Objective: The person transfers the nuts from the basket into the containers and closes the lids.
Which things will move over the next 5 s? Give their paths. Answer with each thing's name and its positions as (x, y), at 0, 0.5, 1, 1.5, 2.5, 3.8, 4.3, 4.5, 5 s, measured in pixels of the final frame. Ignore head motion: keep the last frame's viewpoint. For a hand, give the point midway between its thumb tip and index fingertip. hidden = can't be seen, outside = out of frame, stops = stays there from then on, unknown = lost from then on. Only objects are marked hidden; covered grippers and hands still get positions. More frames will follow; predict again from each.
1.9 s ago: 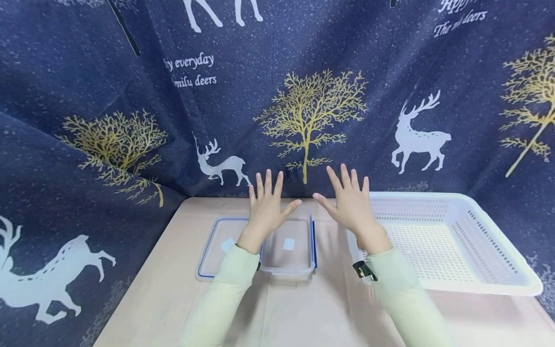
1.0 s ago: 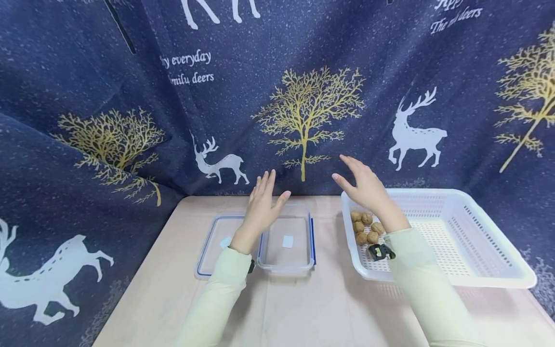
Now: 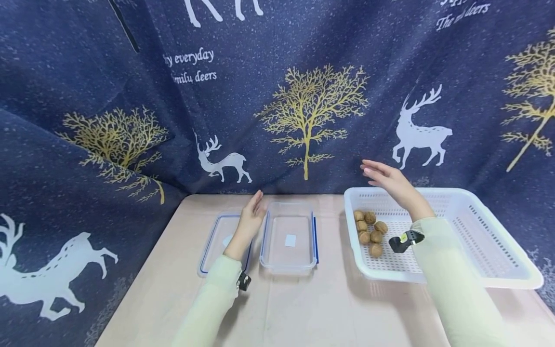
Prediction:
brown walnut: (381, 227) (381, 227) (381, 227) (381, 227) (381, 226) (381, 207) (379, 195) (378, 191) (370, 180)
left hand: (262, 199) (263, 215) (264, 224) stops
right hand: (366, 165) (374, 172) (380, 186) (383, 204) (384, 227) (384, 206) (386, 195) (385, 191) (376, 180)

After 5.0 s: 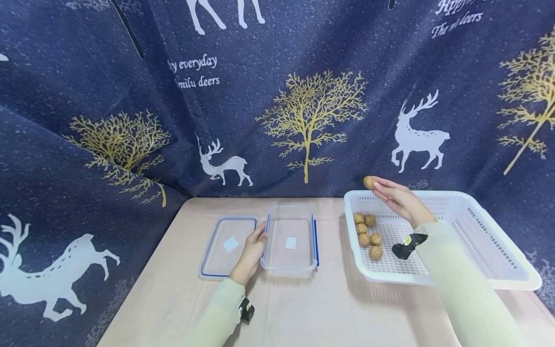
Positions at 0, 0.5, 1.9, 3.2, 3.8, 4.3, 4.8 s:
brown walnut: (369, 182) (353, 174) (288, 201) (273, 250) (273, 260) stops
right hand: (376, 183) (357, 174) (292, 201) (274, 248) (274, 257) (274, 250) (275, 234)

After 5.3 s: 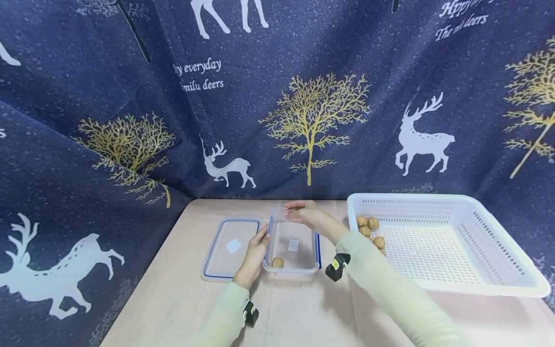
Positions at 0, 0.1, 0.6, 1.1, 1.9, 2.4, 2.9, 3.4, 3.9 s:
right hand: (284, 210) (286, 205) (314, 180) (350, 173) (375, 190) (379, 204) (380, 215) (375, 227) (374, 225)

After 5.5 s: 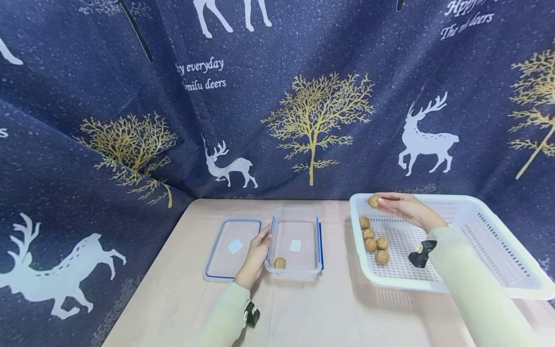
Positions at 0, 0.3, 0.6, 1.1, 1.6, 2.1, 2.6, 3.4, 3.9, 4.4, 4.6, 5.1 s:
brown walnut: (374, 201) (370, 197) (364, 192) (355, 188) (339, 185) (323, 189) (307, 195) (291, 219) (283, 232) (281, 241) (280, 244) (281, 249)
right hand: (378, 200) (376, 195) (370, 191) (358, 185) (344, 183) (327, 187) (311, 193) (294, 218) (286, 232) (282, 239) (281, 243) (280, 248)

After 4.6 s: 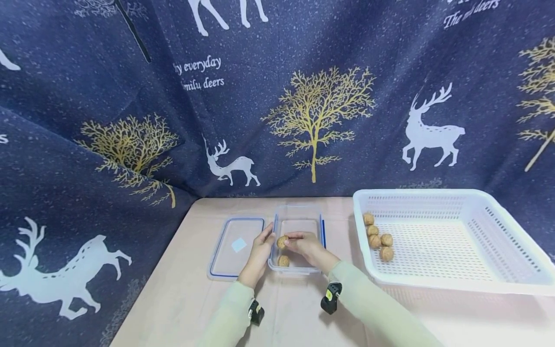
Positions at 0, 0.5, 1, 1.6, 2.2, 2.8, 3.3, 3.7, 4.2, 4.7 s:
right hand: (284, 241) (283, 246) (284, 244) (286, 240) (289, 217) (304, 188) (327, 174) (351, 171) (364, 180) (370, 190)

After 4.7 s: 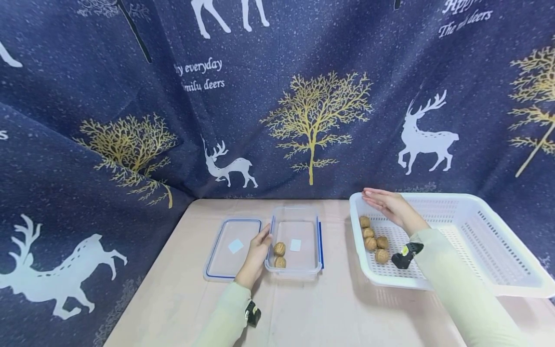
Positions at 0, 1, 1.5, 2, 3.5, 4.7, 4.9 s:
brown walnut: (364, 222) (364, 222) (366, 224) (366, 222) (364, 198) (335, 184) (329, 185)
right hand: (367, 192) (367, 220) (368, 223) (369, 221) (369, 198) (341, 183) (334, 183)

